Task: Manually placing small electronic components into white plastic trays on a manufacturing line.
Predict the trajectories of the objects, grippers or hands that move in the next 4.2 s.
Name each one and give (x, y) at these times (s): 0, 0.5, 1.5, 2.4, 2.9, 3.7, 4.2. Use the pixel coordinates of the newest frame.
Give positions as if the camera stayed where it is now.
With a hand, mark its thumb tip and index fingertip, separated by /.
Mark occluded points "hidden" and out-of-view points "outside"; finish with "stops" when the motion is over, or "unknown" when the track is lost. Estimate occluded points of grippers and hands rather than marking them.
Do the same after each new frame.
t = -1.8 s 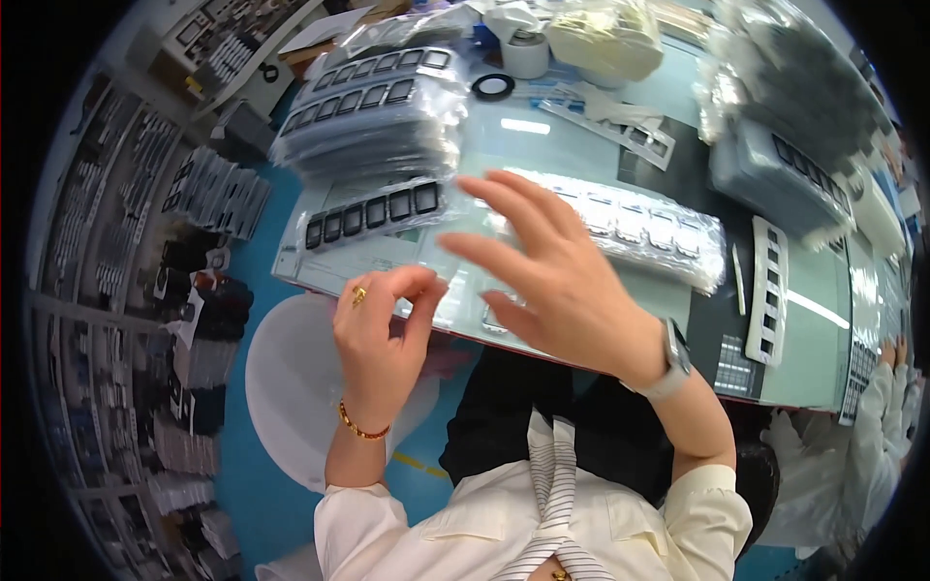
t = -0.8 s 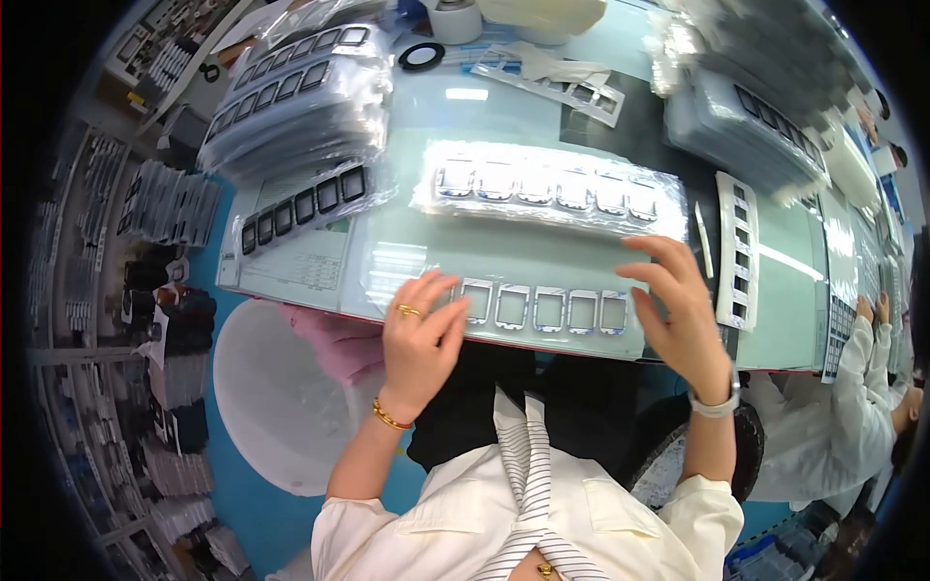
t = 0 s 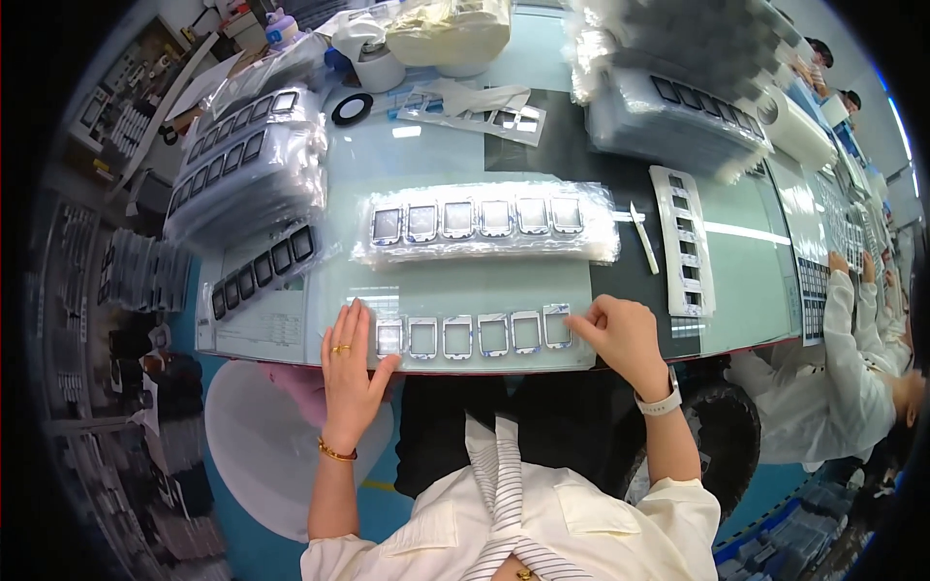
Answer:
clear strip of six white-bordered lenses: (475, 336) (493, 267) (479, 219) stops
clear strip of six black-bordered lenses: (256, 275) (256, 275) (258, 277) (410, 338) (461, 330) (463, 329) (470, 332)
transparent cover film: (475, 336) (497, 265) (490, 217) hidden hidden hidden hidden
transparent protective film: hidden hidden hidden (408, 337) (453, 331) stops
left hand: (391, 356)/(363, 306) (373, 291)/(339, 243) (308, 271)/(292, 241) (449, 333)/(462, 317) (542, 357)/(551, 337) (554, 359)/(559, 354) (529, 317)/(534, 319)
right hand: (572, 320)/(593, 317) (628, 254)/(634, 265) (586, 305)/(588, 305) (562, 326)/(563, 323) (579, 352)/(584, 348) (575, 360)/(582, 360) (589, 360)/(595, 355)

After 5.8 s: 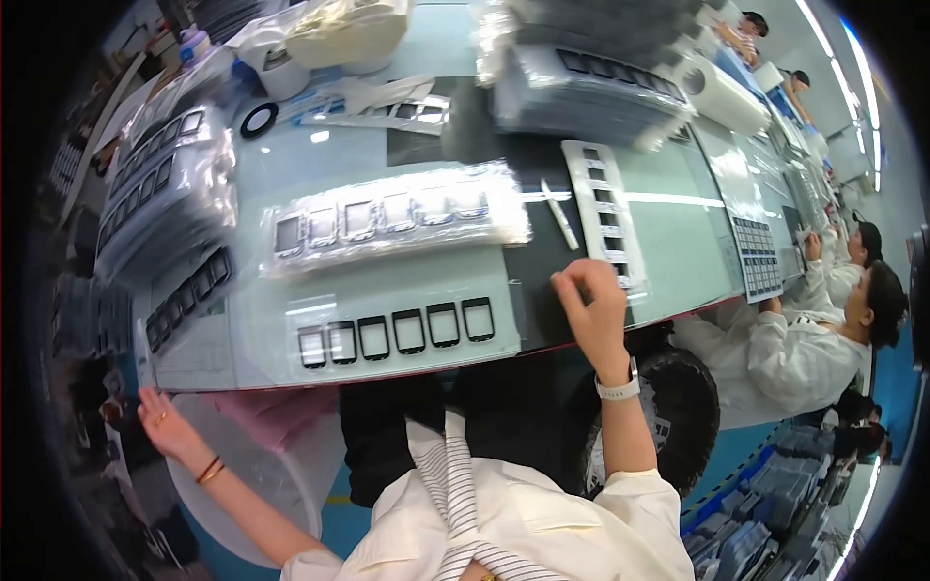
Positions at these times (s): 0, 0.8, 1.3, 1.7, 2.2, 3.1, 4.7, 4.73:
white die-cut backing sheet: (604, 212) (603, 184) (570, 186) (528, 306) (547, 308) (454, 403) (422, 425) (425, 424)
white die-cut backing sheet: hidden (572, 210) (585, 236) (558, 210) (557, 188) (588, 215) stops
left hand: (139, 426)/(132, 413) (169, 372)/(166, 340) (268, 400)/(247, 352) (513, 294)/(499, 269) (515, 290)/(501, 290) (419, 421)/(411, 392) (455, 384)/(452, 372) (466, 389)/(462, 375)
right hand: (550, 277)/(561, 272) (625, 235)/(618, 234) (636, 259)/(637, 257) (573, 300)/(572, 299) (580, 249)/(603, 225) (494, 367)/(493, 375) (529, 313)/(529, 311) (524, 301)/(524, 298)

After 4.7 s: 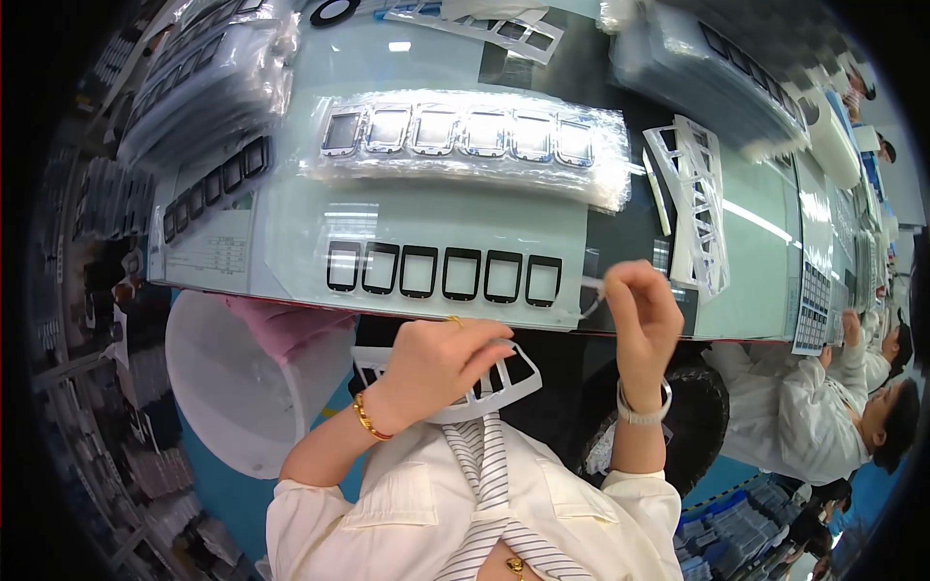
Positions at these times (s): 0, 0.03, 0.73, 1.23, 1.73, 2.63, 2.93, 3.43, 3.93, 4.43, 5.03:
white die-cut backing sheet: (450, 382) (453, 382) (460, 364) (460, 363) (460, 359) (466, 353) (464, 353) (469, 348) (453, 350) stops
white adhesive frame: (581, 298) (574, 292) (548, 285) stops
left hand: (499, 345)/(500, 330) (509, 353)/(509, 336) (521, 337)/(529, 317) (519, 336)/(530, 318) (514, 329)/(532, 304) (514, 326)/(538, 313) (515, 327)/(536, 312) (516, 333)/(548, 314) (497, 328)/(523, 311) stops
right hand: (606, 294)/(608, 293) (603, 278)/(604, 275) (568, 270)/(572, 268) (568, 269)/(573, 266) (567, 268)/(571, 266) (568, 268)/(571, 264) (568, 269)/(571, 265) (568, 271)/(573, 269) (573, 272)/(574, 266) (571, 265)/(572, 260) (575, 274)/(569, 260)

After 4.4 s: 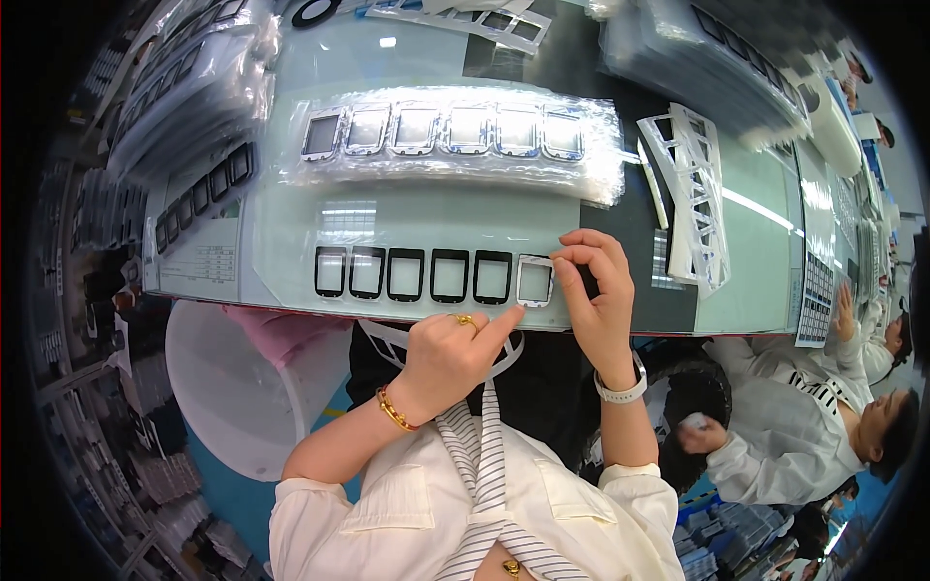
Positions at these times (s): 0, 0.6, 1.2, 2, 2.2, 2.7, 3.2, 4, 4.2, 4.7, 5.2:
white die-cut backing sheet: (442, 354) (439, 354) (450, 365) (441, 388) (434, 376) (436, 363) stops
white adhesive frame: hidden hidden hidden (484, 376) (496, 396) (498, 283) stops
left hand: (491, 328)/(515, 310) (488, 331)/(519, 309) (512, 337)/(522, 308) (466, 349)/(465, 340) (447, 327)/(447, 321) (478, 333)/(483, 313) (477, 333)/(481, 312) (484, 327)/(497, 309) (480, 328)/(502, 309) (483, 328)/(502, 309) (490, 329)/(505, 308)
right hand: (562, 263)/(563, 257) (567, 272)/(559, 258) (592, 285)/(578, 257) (501, 363)/(497, 356) (536, 358)/(536, 363) (526, 263)/(526, 256) (522, 261)/(523, 256) (523, 263)/(526, 258) (524, 265)/(526, 257) (519, 257)/(521, 246) (546, 277)/(516, 254)

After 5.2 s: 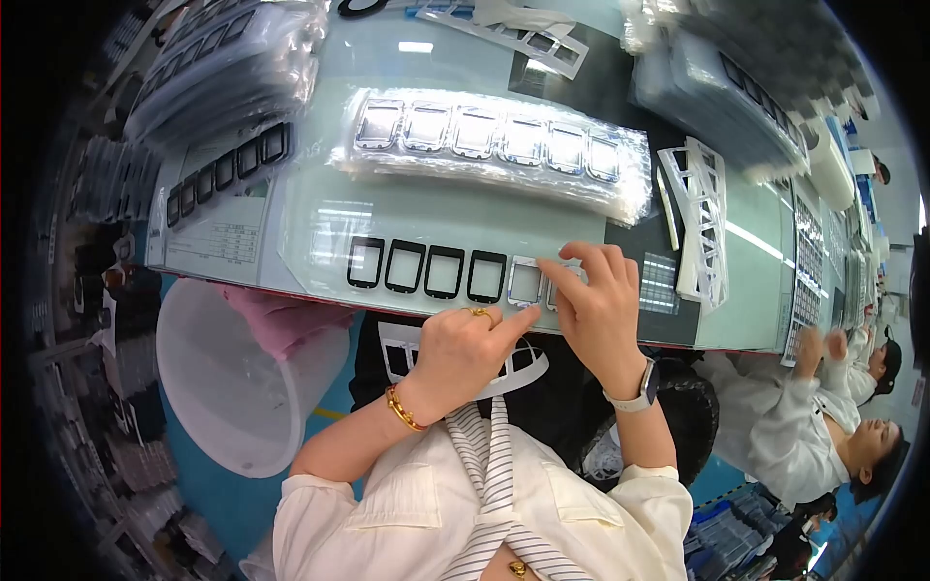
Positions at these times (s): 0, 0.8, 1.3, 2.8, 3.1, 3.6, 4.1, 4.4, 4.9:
white die-cut backing sheet: (465, 363) (464, 381) (453, 370) (447, 360) (448, 359) (447, 360) (449, 373) (440, 374) (432, 359)
white adhesive frame: hidden (517, 367) (514, 284) (487, 280) stops
white adhesive frame: hidden hidden hidden hidden hidden hidden (467, 360) (455, 361) (446, 273)
left hand: (515, 330)/(532, 312) (471, 346)/(472, 339) (460, 332)/(457, 325) (484, 324)/(493, 309) (486, 322)/(494, 309) (484, 325)/(492, 308) (446, 346)/(449, 329) (441, 342)/(443, 334) (430, 323)/(432, 310)
right hand: (572, 285)/(549, 261) (511, 351)/(509, 340) (532, 276)/(534, 274) (514, 261)/(519, 257) (516, 256)/(520, 250) (525, 259)/(523, 226) (507, 349)/(501, 340) (483, 347)/(475, 336) (484, 253)/(489, 251)

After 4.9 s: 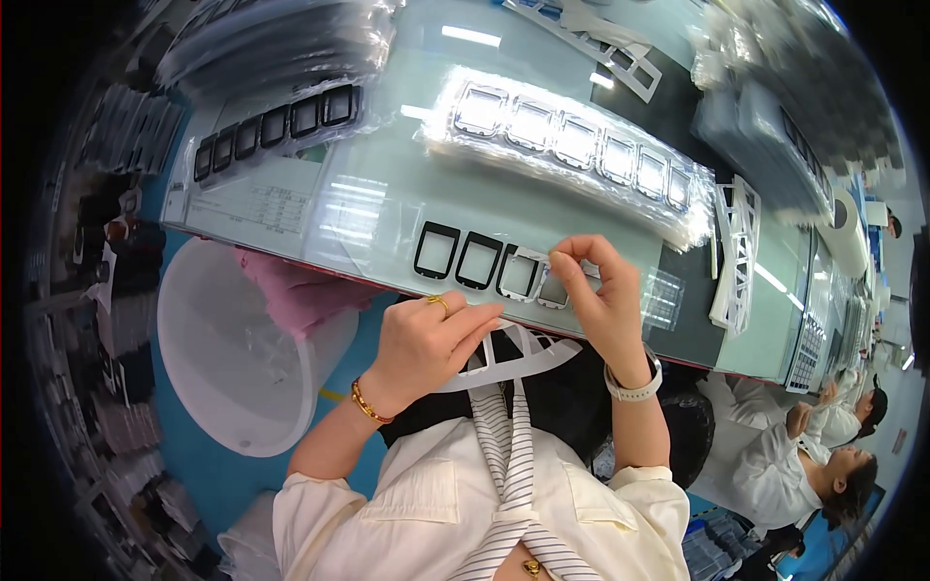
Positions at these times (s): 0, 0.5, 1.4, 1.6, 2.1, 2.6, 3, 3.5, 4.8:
white die-cut backing sheet: (490, 359) (487, 356) (490, 360) (490, 359) (490, 361) (492, 360) (490, 360) (489, 380) (459, 359)
left hand: (491, 322)/(495, 310) (493, 320)/(495, 306) (510, 323)/(521, 307) (509, 321)/(523, 305) (510, 319)/(520, 304) (511, 318)/(519, 304) (508, 318)/(516, 305) (509, 350)/(503, 332) (444, 326)/(443, 318)
right hand: (556, 259)/(559, 258) (547, 261)/(550, 257) (546, 263)/(548, 260) (547, 257)/(550, 254) (543, 252)/(546, 248) (561, 282)/(541, 259) (554, 277)/(530, 253) (527, 347)/(504, 319) (510, 289)/(511, 284)

